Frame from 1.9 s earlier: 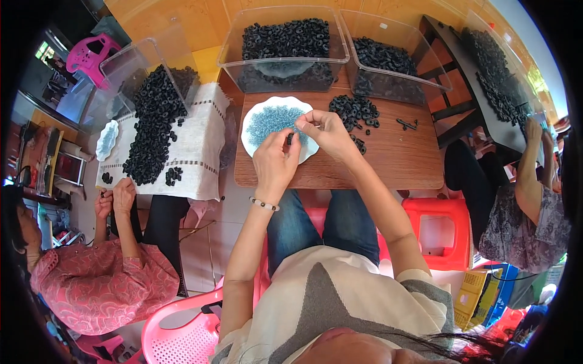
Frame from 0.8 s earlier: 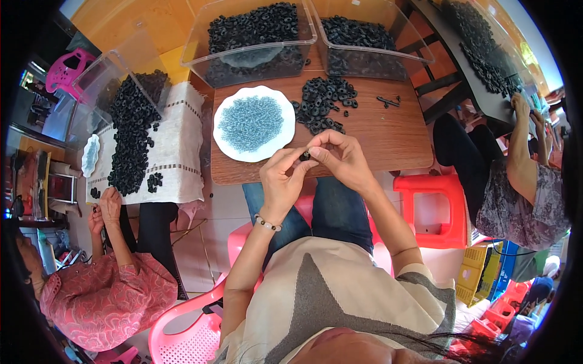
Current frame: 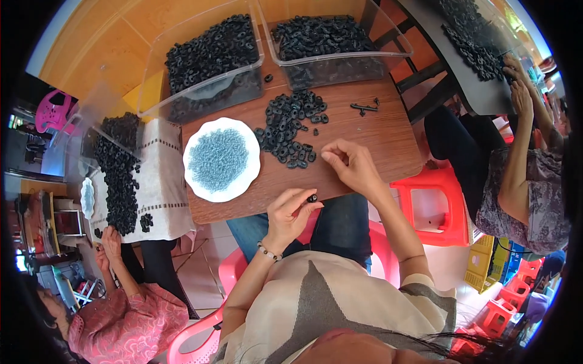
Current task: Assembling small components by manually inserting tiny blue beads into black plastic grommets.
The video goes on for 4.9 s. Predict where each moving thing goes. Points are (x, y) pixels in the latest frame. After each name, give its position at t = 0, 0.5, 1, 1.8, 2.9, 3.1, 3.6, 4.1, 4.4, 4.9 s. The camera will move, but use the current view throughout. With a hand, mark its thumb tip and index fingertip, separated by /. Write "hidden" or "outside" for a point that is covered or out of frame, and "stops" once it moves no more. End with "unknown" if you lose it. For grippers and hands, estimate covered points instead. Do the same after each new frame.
black plastic grommet: (312, 198) (312, 197) (300, 197) (306, 213) (306, 216) (307, 219) (309, 223) (311, 224) (311, 222) (316, 225)
small black plastic cap: hidden (310, 134) (310, 185) (309, 210) (310, 214) (311, 217) (313, 221) hidden hidden hidden
left hand: (318, 204)/(313, 189) (318, 202)/(314, 187) (306, 204)/(302, 187) (305, 219)/(306, 205) (303, 221)/(304, 208) (304, 224)/(307, 211) (308, 231)/(309, 216) (309, 230)/(310, 218) (310, 229)/(309, 215) (313, 232)/(315, 215)
right hand: (323, 157)/(325, 155) (315, 137)/(321, 133) (313, 186)/(314, 181) (315, 213)/(315, 208) (315, 219)/(316, 216) (314, 221)/(315, 219) (318, 222)/(321, 222) (316, 225)/(319, 224) (317, 222)/(319, 218) (330, 217)/(302, 221)

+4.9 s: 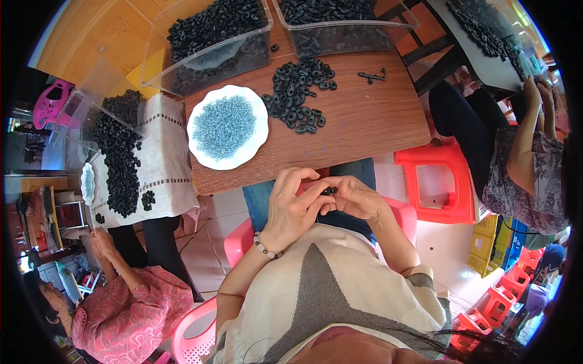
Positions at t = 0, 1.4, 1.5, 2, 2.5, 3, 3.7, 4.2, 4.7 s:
black plastic grommet: hidden hidden hidden hidden (318, 82) (294, 149) (265, 180) (253, 171) (250, 168)
left hand: (324, 199)/(327, 181) (302, 161)/(299, 160) (300, 157)/(297, 160) (301, 160)/(298, 161) (301, 161)/(298, 162) (297, 165)/(288, 145) (267, 179)/(263, 172) (255, 171)/(251, 162) (260, 168)/(247, 159)
right hand: (343, 182)/(312, 188) (323, 96)/(331, 94) (338, 26)/(342, 17) (332, 78)/(333, 71) (322, 80)/(326, 75) (298, 148)/(304, 145) (239, 151)/(230, 146) (247, 131)/(247, 128) (247, 140)/(243, 133)

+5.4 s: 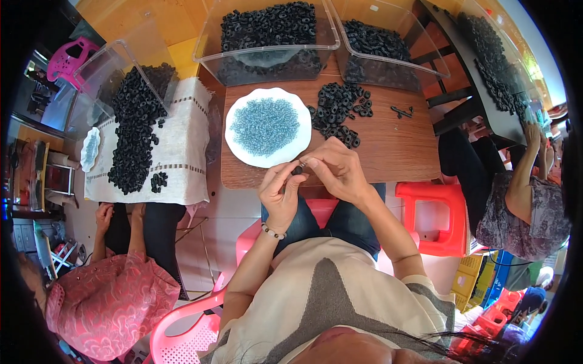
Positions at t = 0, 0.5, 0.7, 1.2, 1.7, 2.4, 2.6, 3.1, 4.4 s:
black plastic grommet: (297, 170) (309, 171) (308, 171) (315, 177) (325, 186) (325, 183) (325, 184) (325, 182) (333, 193)
tiny blue bead: (301, 163) (316, 169) (313, 171) hidden hidden hidden hidden hidden hidden
left hand: (299, 173)/(296, 160) (297, 165)/(312, 165) (298, 166)/(311, 167) (306, 171)/(318, 173) (327, 191)/(329, 177) (326, 189)/(329, 178) (326, 189)/(329, 178) (328, 189)/(328, 173) (327, 194)/(333, 184)
right hand: (311, 160)/(306, 159) (324, 173)/(317, 163) (322, 174)/(316, 166) (324, 182)/(322, 170) (333, 188)/(331, 181) (354, 118)/(352, 113) (356, 125)/(353, 116) (343, 178)/(340, 174) (340, 194)/(343, 192)

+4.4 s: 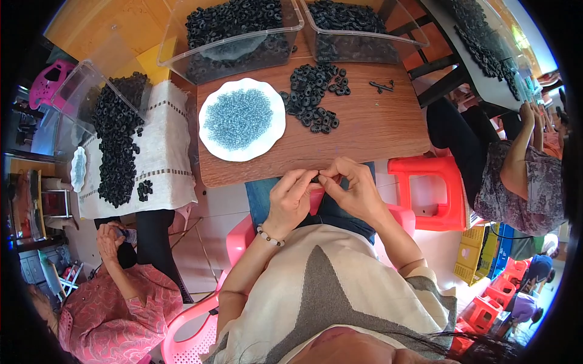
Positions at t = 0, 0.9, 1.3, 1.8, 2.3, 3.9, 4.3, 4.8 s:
black plastic grommet: (315, 179) (329, 183) (328, 184) (325, 175) hidden hidden hidden hidden
black plastic grommet: hidden hidden hidden hidden hidden (322, 137) (324, 138) (318, 157)
left hand: (310, 181)/(314, 170) (328, 189)/(328, 172) (331, 190)/(329, 175) (329, 188)/(323, 168) (314, 168)/(310, 156) (310, 167)/(310, 161) (310, 167)/(312, 161) (311, 166)/(311, 147)
right hand: (323, 180)/(326, 177) (345, 174)/(313, 181) (339, 178)/(313, 180) (337, 170)/(325, 170) (364, 47)/(361, 47) (350, 114)/(351, 108) (329, 141)/(331, 134) (323, 152)/(317, 157)

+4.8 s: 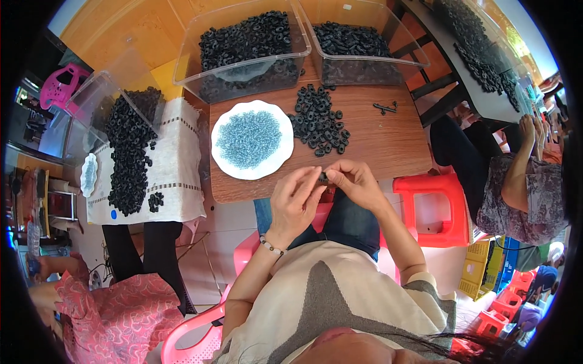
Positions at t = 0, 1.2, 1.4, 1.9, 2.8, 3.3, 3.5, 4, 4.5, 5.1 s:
black plastic grommet: (323, 177) (274, 170) (271, 169) (268, 163) (262, 158) (262, 155) (262, 154) (262, 151) (288, 172) (314, 188)
tiny blue bead: hidden hidden hidden (273, 138) (266, 145) (264, 140) (262, 141) (260, 144) (293, 168) hidden
left hand: (318, 186)/(317, 168) (271, 173)/(277, 164) (267, 170)/(273, 161) (262, 159)/(264, 149) (256, 149)/(263, 151) (262, 148)/(264, 143) (259, 147)/(258, 142) (255, 147)/(261, 144) (276, 166)/(291, 162) (305, 184)/(314, 183)
right hand: (328, 172)/(323, 177) (277, 133)/(280, 131) (277, 133)/(280, 131) (272, 136)/(278, 141) (271, 139)/(269, 138) (267, 138)/(271, 138) (266, 139)/(270, 140) (267, 143)/(267, 134) (301, 165)/(303, 161) (322, 194)/(321, 184)

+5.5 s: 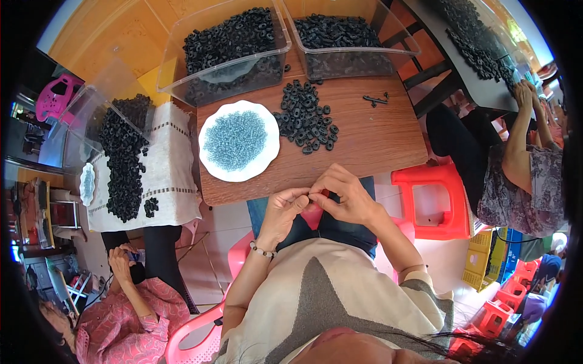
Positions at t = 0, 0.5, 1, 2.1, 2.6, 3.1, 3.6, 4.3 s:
black plastic grommet: (307, 196) (305, 191) (308, 192) (313, 183) (317, 189) (318, 186) (326, 191) (322, 190)
small black plastic cap: hidden hidden (321, 121) (319, 180) (320, 186) hidden hidden hidden
left hand: (306, 198)/(312, 189) (305, 197)/(308, 186) (308, 198)/(310, 187) (316, 189)/(316, 173) (315, 193)/(316, 181) (315, 190)/(317, 177) (318, 195)/(324, 181) (318, 199)/(321, 184)
right hand: (315, 197)/(316, 193) (336, 134)/(334, 130) (328, 125)/(325, 120) (325, 182)/(323, 178) (326, 189)/(326, 187) (327, 184)/(326, 181) (333, 188)/(312, 182) (332, 187)/(309, 187)

